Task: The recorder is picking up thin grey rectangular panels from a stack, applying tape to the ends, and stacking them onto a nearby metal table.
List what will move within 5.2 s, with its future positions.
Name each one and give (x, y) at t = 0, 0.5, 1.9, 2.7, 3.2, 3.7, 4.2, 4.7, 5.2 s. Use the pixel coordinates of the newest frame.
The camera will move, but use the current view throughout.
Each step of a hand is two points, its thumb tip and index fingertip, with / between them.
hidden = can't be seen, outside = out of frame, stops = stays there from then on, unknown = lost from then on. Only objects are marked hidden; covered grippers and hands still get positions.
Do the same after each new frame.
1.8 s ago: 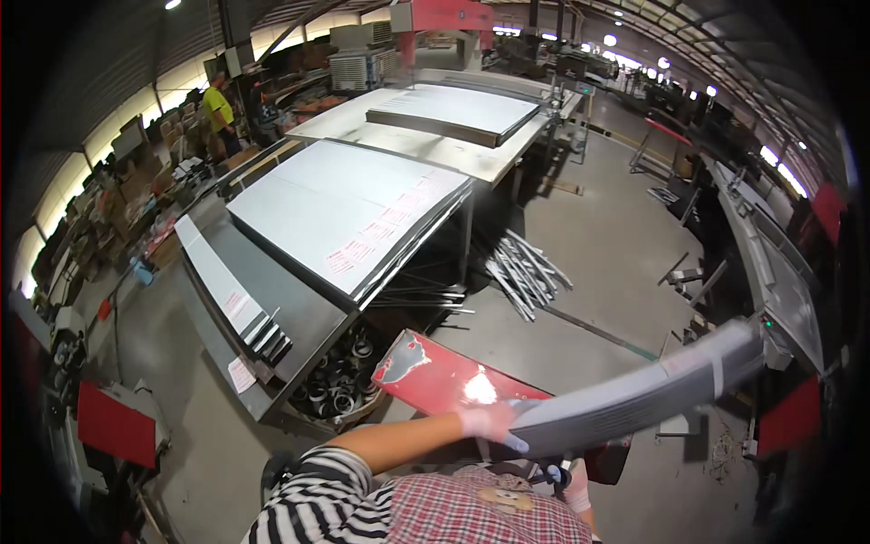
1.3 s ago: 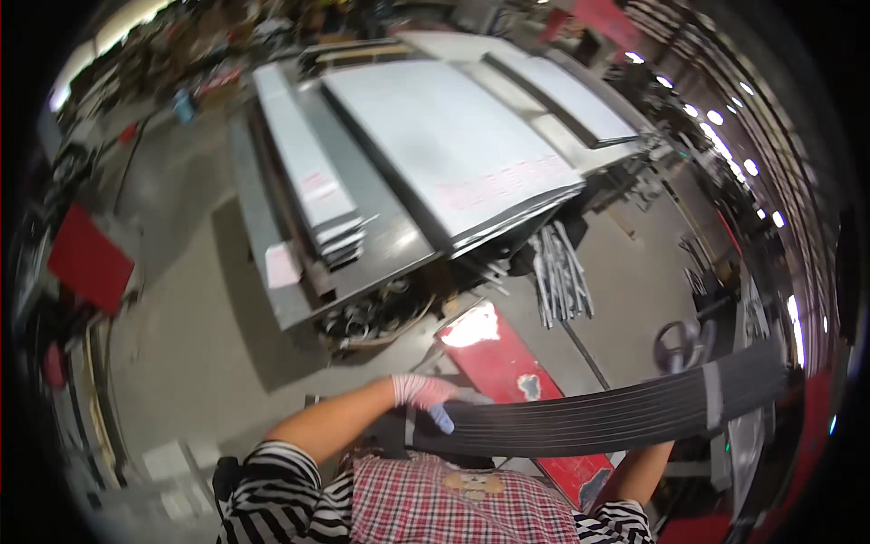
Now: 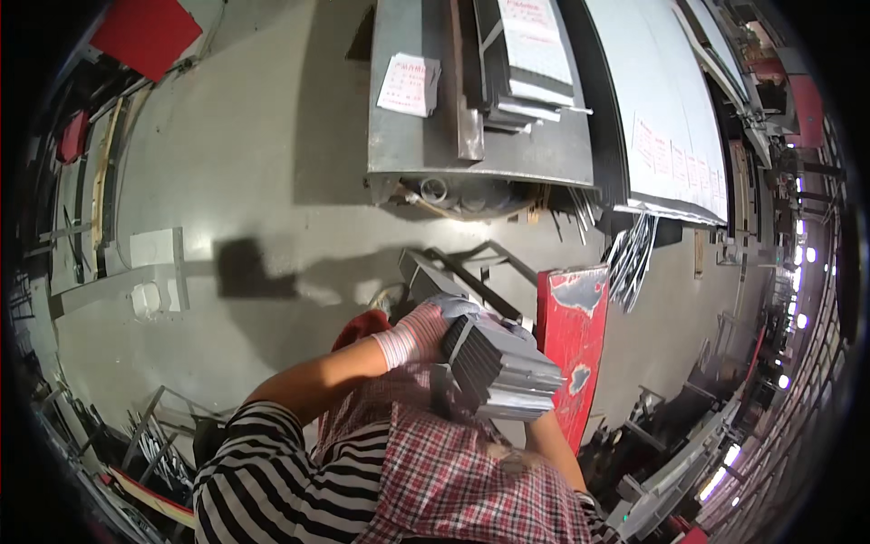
bundle of long grey panels: (476, 347) (637, 522) outside stops
bundle of long grey panels: (612, 88) (612, 88) (612, 88) (626, 66) (629, 108) (672, 139) (650, 78) (694, 164) (705, 170)
roll of tape: hidden hidden (605, 344) (647, 313) (635, 311) (626, 286) (612, 249) (651, 339) (684, 293)
worn red-topped bench: (568, 354) (568, 354) (568, 328) (577, 369) stops
left hand: (467, 351)/(490, 316) (555, 432)/(622, 418) (616, 159)/(623, 137) (616, 153)/(624, 148) (612, 235)/(617, 231) (641, 300)/(646, 260) (607, 280)/(608, 225) (637, 330)/(647, 308) (660, 296)/(646, 298)
right hand: (516, 328)/(502, 323) outside (607, 332)/(598, 337) (625, 202)/(609, 194) (618, 337)/(627, 314) (620, 293)/(619, 278) (595, 281)/(592, 261) (638, 347)/(640, 330) (671, 309)/(670, 291)

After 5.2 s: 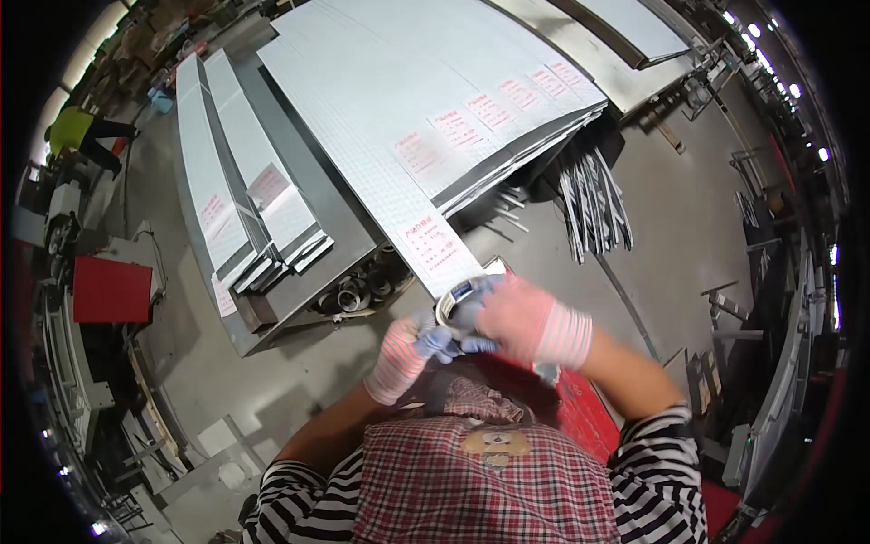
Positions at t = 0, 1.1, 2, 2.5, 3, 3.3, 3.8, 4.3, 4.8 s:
bundle of long grey panels: (370, 170) (347, 168) (345, 169) (385, 226) (449, 278) (409, 267) (427, 259) (412, 225) (405, 238)
roll of tape: (466, 305) (395, 322) (469, 240) (527, 321) (532, 265) (445, 281) (458, 232) (452, 246) (445, 260)
left hand: (442, 328)/(437, 336) (408, 304)/(420, 299) (447, 277)/(431, 249) (462, 330)/(452, 312) (432, 279)/(413, 278) (449, 319)/(436, 308) (425, 300)/(426, 294) (446, 275)/(448, 265) (443, 284)/(428, 269)
right hand: (473, 326)/(462, 308) (432, 307)/(446, 262) (475, 249)/(471, 245) (517, 313)/(518, 296) (513, 280)/(510, 260) (460, 318)/(421, 305) (466, 263)/(475, 224) (429, 315)/(438, 263) (436, 273)/(451, 224)

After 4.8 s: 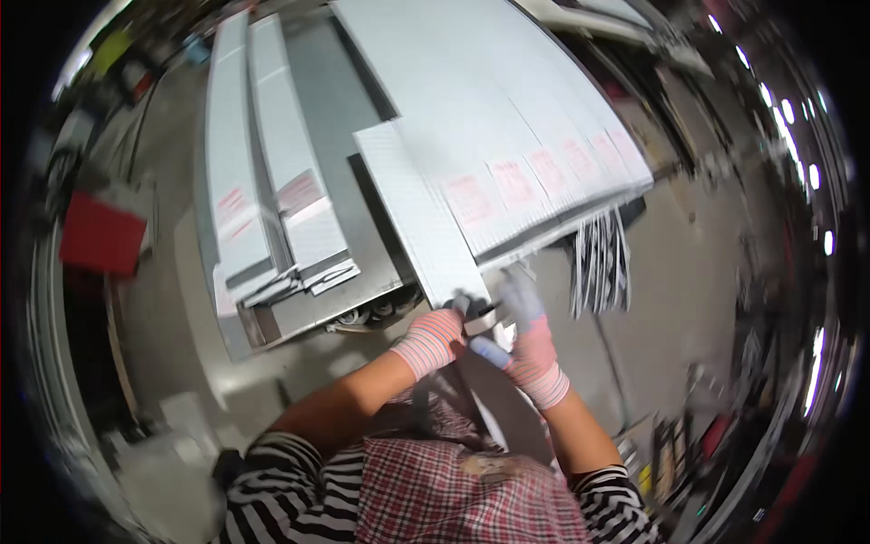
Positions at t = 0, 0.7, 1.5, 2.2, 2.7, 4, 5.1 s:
bundle of long grey panels: (455, 292) (483, 304) (518, 423) (505, 406) (505, 383) (527, 419) outside
roll of tape: (483, 318) (535, 291) (553, 332) (503, 295) (490, 302) (580, 317) outside
left hand: (471, 337)/(458, 316) (468, 320)/(460, 311) (474, 379)/(461, 364) (457, 355)/(453, 350) (472, 330)/(476, 328) (532, 376)/(530, 363) outside/(542, 526)
right hand: (479, 337)/(507, 294) (526, 295)/(523, 288) (541, 351)/(540, 332) (487, 362)/(517, 322) (459, 373)/(484, 332) (566, 323)/(575, 309) outside

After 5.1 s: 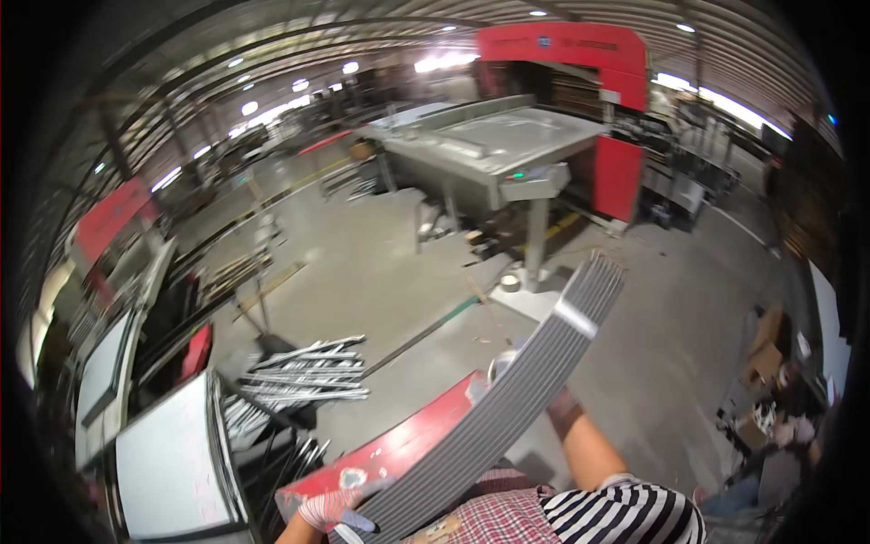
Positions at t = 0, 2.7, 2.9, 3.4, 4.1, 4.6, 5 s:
bundle of long grey panels: (483, 435) (283, 514) (223, 538) hidden outside stops
roll of tape: (508, 370) hidden hidden hidden (331, 443) (269, 480) (287, 464)
worn red-topped bench: (401, 446) (401, 446) (401, 446) (401, 446) (353, 465) (317, 449) (317, 449)
left hand: (378, 529)/(392, 487) (244, 531)/(224, 510) outside/(170, 528) outside (302, 500)/(306, 504) (228, 519)/(214, 511) (221, 523)/(218, 512)
right hand: (542, 354)/(519, 350) (474, 383)/(464, 386) (408, 440)/(401, 444) outside (321, 450)/(336, 444) (279, 493)/(274, 487) (245, 503)/(258, 500)

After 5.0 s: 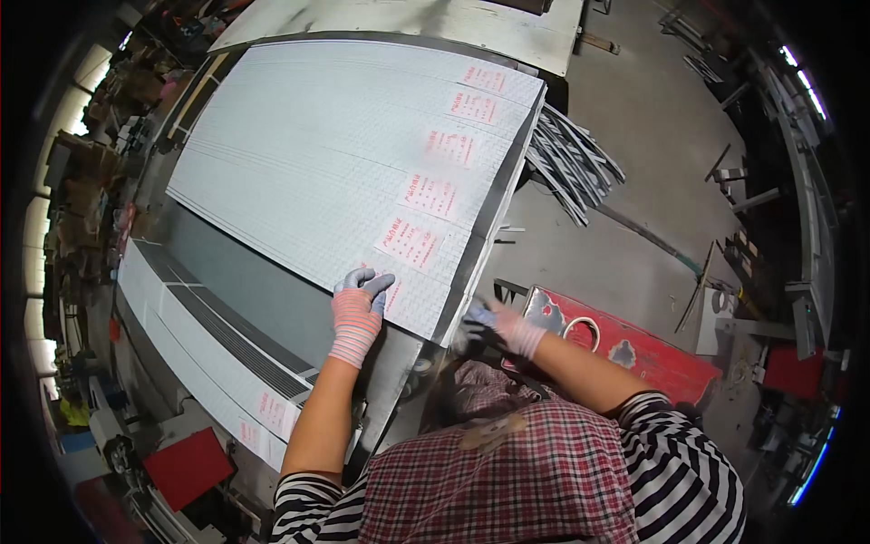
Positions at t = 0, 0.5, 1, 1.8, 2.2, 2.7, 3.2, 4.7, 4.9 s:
bundle of long grey panels: (306, 252) (356, 282) (411, 304) (407, 295) (376, 288) (380, 286) (379, 291) (500, 326) (502, 343)
roll of tape: (582, 335) (577, 336) (601, 325) (573, 329) (509, 284) (518, 296) (487, 348) (554, 304) (542, 340)
left hand: (378, 298)/(388, 281) (468, 346)/(474, 330) (572, 363)/(560, 329) (555, 367)/(554, 360) (486, 358)/(490, 360) (493, 319)/(493, 300) (499, 363)/(483, 357) (490, 337)/(471, 335) (525, 369)/(495, 361)
right hand: (464, 316)/(465, 298) (562, 371)/(561, 342) (610, 355)/(595, 334) (581, 367)/(575, 354) (511, 291)/(504, 280) (506, 375)/(491, 337) (501, 365)/(494, 323) (557, 317)/(548, 307) (560, 358)/(535, 357)

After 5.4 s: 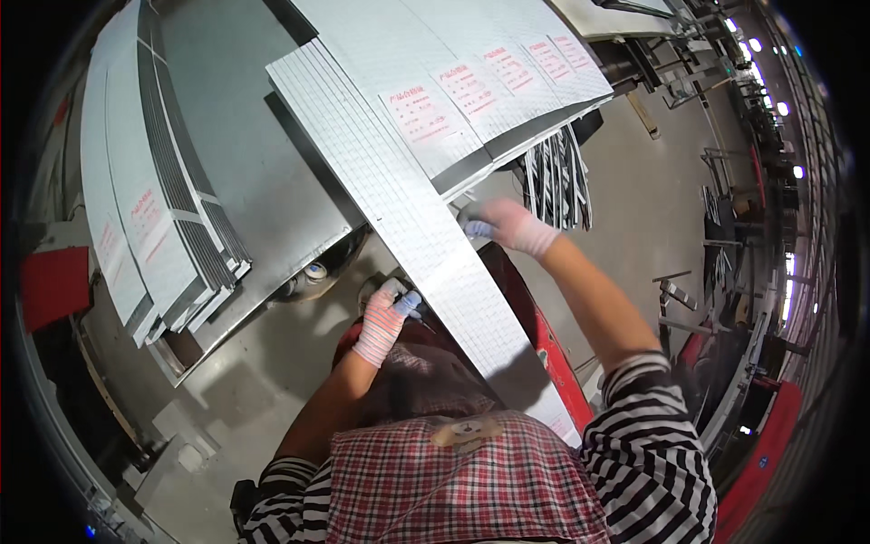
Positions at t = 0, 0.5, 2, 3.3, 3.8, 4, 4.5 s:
bundle of long grey panels: (435, 258) (421, 247) (448, 260) (487, 330) (484, 317) (493, 322) (500, 335)
roll of tape: (474, 220) (477, 240) (489, 243) (465, 225) (467, 215) (383, 313) (505, 224)
left hand: (418, 293)/(412, 294) (444, 255)/(446, 232) (432, 276)/(417, 272) (411, 297)/(410, 286) (463, 243)/(467, 231) (392, 319)/(390, 306) (458, 277)/(422, 239)
right hand: (481, 232)/(472, 215) (430, 327)/(446, 271) (490, 252)/(490, 240) (488, 252)/(509, 213) (438, 324)/(452, 269) (438, 317)/(452, 266) (470, 253)/(462, 241)

